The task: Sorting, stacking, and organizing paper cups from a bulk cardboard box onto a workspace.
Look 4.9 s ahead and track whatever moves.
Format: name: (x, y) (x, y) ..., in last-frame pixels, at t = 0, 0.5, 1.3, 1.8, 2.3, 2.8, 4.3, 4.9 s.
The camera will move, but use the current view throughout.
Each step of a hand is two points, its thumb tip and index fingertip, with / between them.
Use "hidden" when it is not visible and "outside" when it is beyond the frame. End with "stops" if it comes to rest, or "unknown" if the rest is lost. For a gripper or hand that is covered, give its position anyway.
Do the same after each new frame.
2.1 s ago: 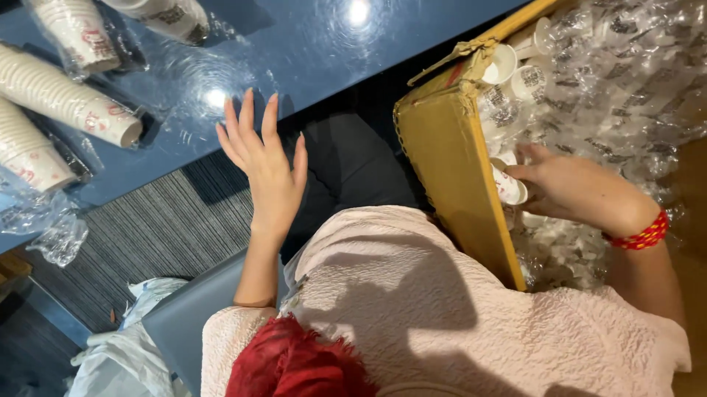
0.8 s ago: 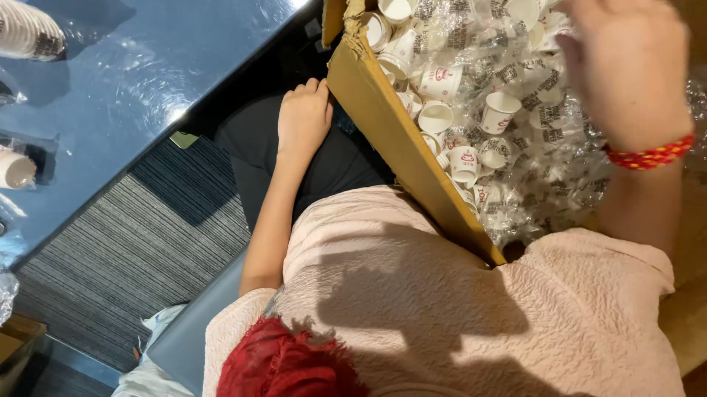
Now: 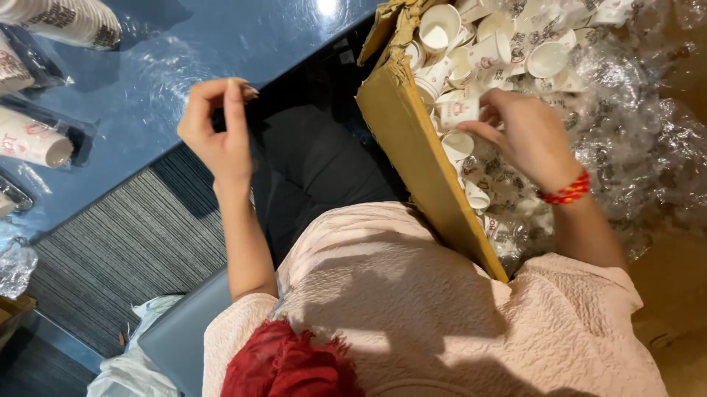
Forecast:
stack of white paper cups: hidden hidden (443, 60) (461, 44) outside (243, 81) (317, 157) (281, 152)
white paper cup with red print: (460, 111) (458, 85) hidden hidden hidden hidden hidden hidden
left hand: (236, 84)/(241, 86) (207, 54)/(207, 43) (201, 60)/(201, 45) (199, 56)/(201, 45) (214, 69)/(193, 44) (291, 88)/(232, 44) (346, 177)/(311, 120) (314, 160)/(269, 107)
right hand: (472, 121)/(492, 112) (454, 101)/(463, 95) (460, 39)/(463, 38) (465, 69)/(467, 69) (475, 22)/(474, 6) (374, 55)/(358, 24) (355, 155)/(337, 144) (465, 53)/(467, 48)

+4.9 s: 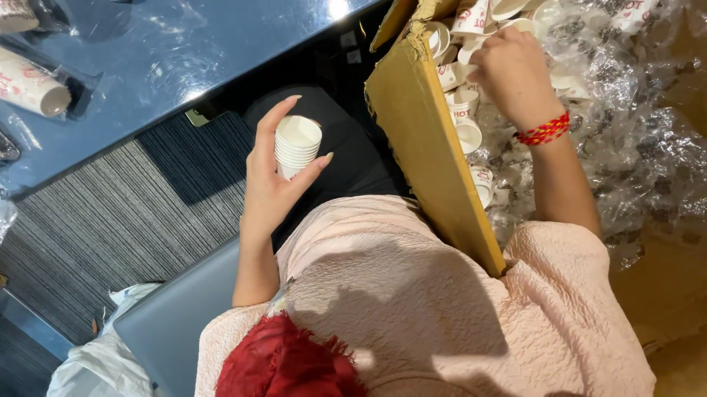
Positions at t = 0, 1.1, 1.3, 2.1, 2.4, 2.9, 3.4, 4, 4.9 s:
stack of white paper cups: (296, 147) (301, 150) (299, 150) (344, 186) (335, 189) (305, 165) (296, 153) (337, 166) (361, 177)
few nested paper cups: hidden (480, 53) (473, 93) (368, 166) hidden hidden hidden hidden hidden
white paper cup with red print: hidden hidden hidden hidden hidden hidden hidden (547, 49) (410, 224)
white paper cup with red print: hidden hidden hidden hidden hidden hidden hidden (491, 42) (375, 164)
left hand: (329, 158)/(292, 100) (329, 162)/(301, 110) (326, 161)/(299, 110) (365, 205)/(345, 141) (357, 207)/(342, 147) (331, 184)/(297, 133) (325, 170)/(282, 121) (359, 189)/(332, 131) (367, 206)/(362, 145)
right hand: (478, 72)/(481, 67) (486, 80)/(486, 78) (476, 121)/(488, 115) (388, 188)/(388, 174) (365, 190)/(349, 181) (398, 54)/(399, 44) (420, 80)/(414, 50) (498, 69)/(517, 33) (403, 231)/(382, 216)

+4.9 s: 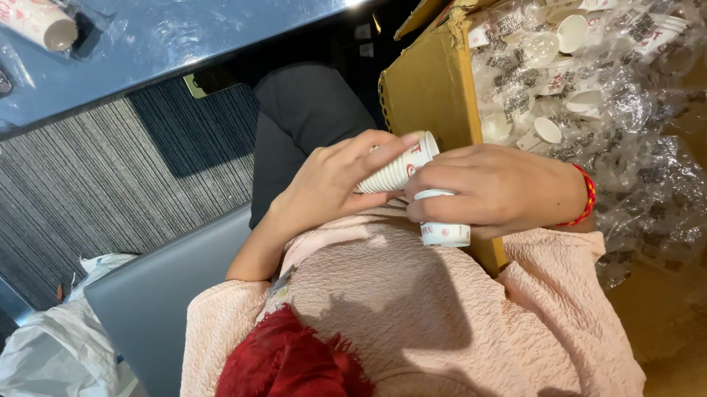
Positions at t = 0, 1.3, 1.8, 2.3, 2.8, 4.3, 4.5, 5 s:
stack of white paper cups: (395, 165) (376, 134) (374, 143) (385, 144) (375, 140) outside outside outside
white paper cup with red print: hidden hidden (480, 38) (488, 96) hidden hidden hidden hidden
left hand: (394, 196)/(408, 131) (391, 161)/(384, 101) (388, 170)/(378, 105) (397, 173)/(394, 98) (385, 170)/(378, 100) (308, 0)/outside (326, 1)/outside (344, 16)/outside
right hand: (432, 226)/(416, 207) (554, 44)/(555, 25) (460, 77)/(470, 58) (477, 88)/(520, 53) (463, 111)/(469, 94) outside outside (365, 11)/outside

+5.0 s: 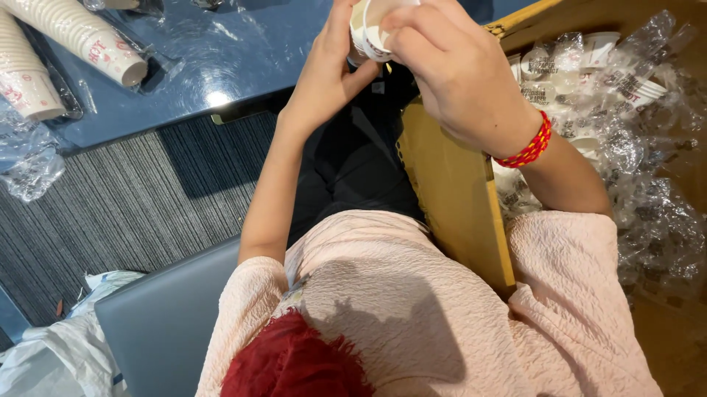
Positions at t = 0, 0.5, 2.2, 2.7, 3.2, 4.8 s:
stack of white paper cups: (371, 35) (365, 41) (633, 180) (605, 163) (594, 161) (597, 158)
left hand: (381, 61)/outside (382, 62)/(366, 1) (573, 222)/(662, 156) (558, 190)/(646, 141) (541, 184)/(639, 132) (562, 186)/(639, 122)
right hand: (410, 57)/(394, 47) (397, 49)/(387, 39) (660, 205)/(680, 188) unknown

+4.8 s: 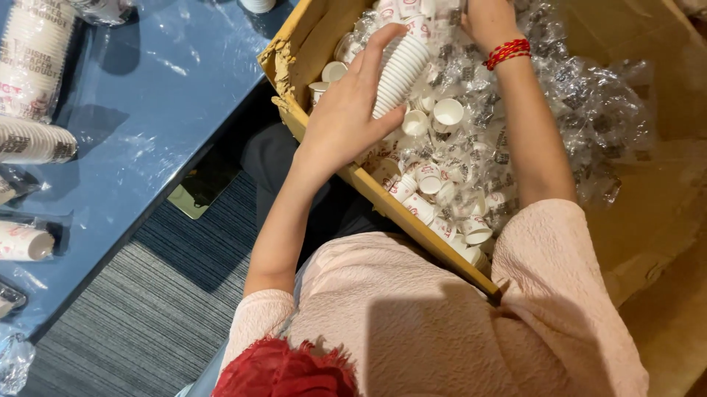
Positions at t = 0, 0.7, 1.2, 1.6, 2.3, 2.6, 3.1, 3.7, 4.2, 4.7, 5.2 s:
stack of white paper cups: (399, 75) (374, 58) (379, 62) (383, 75) (374, 73) (379, 67) (386, 68) (419, 97) (411, 96) (411, 85) (402, 89)
crumpled clear plastic wrappers: (563, 110) (563, 110) (589, 118) (551, 125) (545, 120) (550, 146) (586, 144) stops
left hand: (400, 113)/(395, 25) (399, 84)/(352, 8) (399, 90)/(357, 17) (401, 97)/(361, 24) (394, 102)/(359, 22) (397, 95)/(363, 17) (401, 90)/(368, 23) (420, 126)/(430, 44) (412, 130)/(422, 46) (411, 132)/(400, 33) (411, 131)/(394, 42)
right hand: (464, 14)/(473, 5) (419, 92)/(438, 4) (493, 76)/(493, 68) (577, 119)/(584, 123) (505, 109)/(505, 35) (552, 124)/(539, 108) (463, 84)/(452, 62) (520, 84)/(514, 71) (452, 59)/(461, 60) (448, 58)/(428, 62) (443, 66)/(431, 61)

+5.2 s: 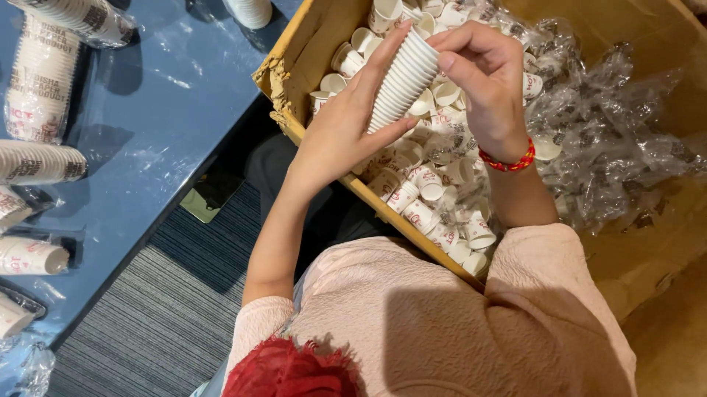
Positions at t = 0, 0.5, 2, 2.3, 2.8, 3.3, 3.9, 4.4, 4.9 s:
left hand: (413, 124)/(394, 34) (403, 101)/(394, 40) (389, 87)/(391, 65) (392, 92)/(384, 80) (391, 89)/(382, 75) (389, 89)/(381, 75) (390, 96)/(381, 80) stops
right hand: (445, 57)/(433, 53) (439, 61)/(427, 57) (430, 74)/(428, 66) (431, 81)/(432, 70) (423, 83)/(427, 71) (419, 88)/(422, 74) (417, 98)/(414, 78) (411, 92)/(415, 71) (413, 98)/(417, 69)

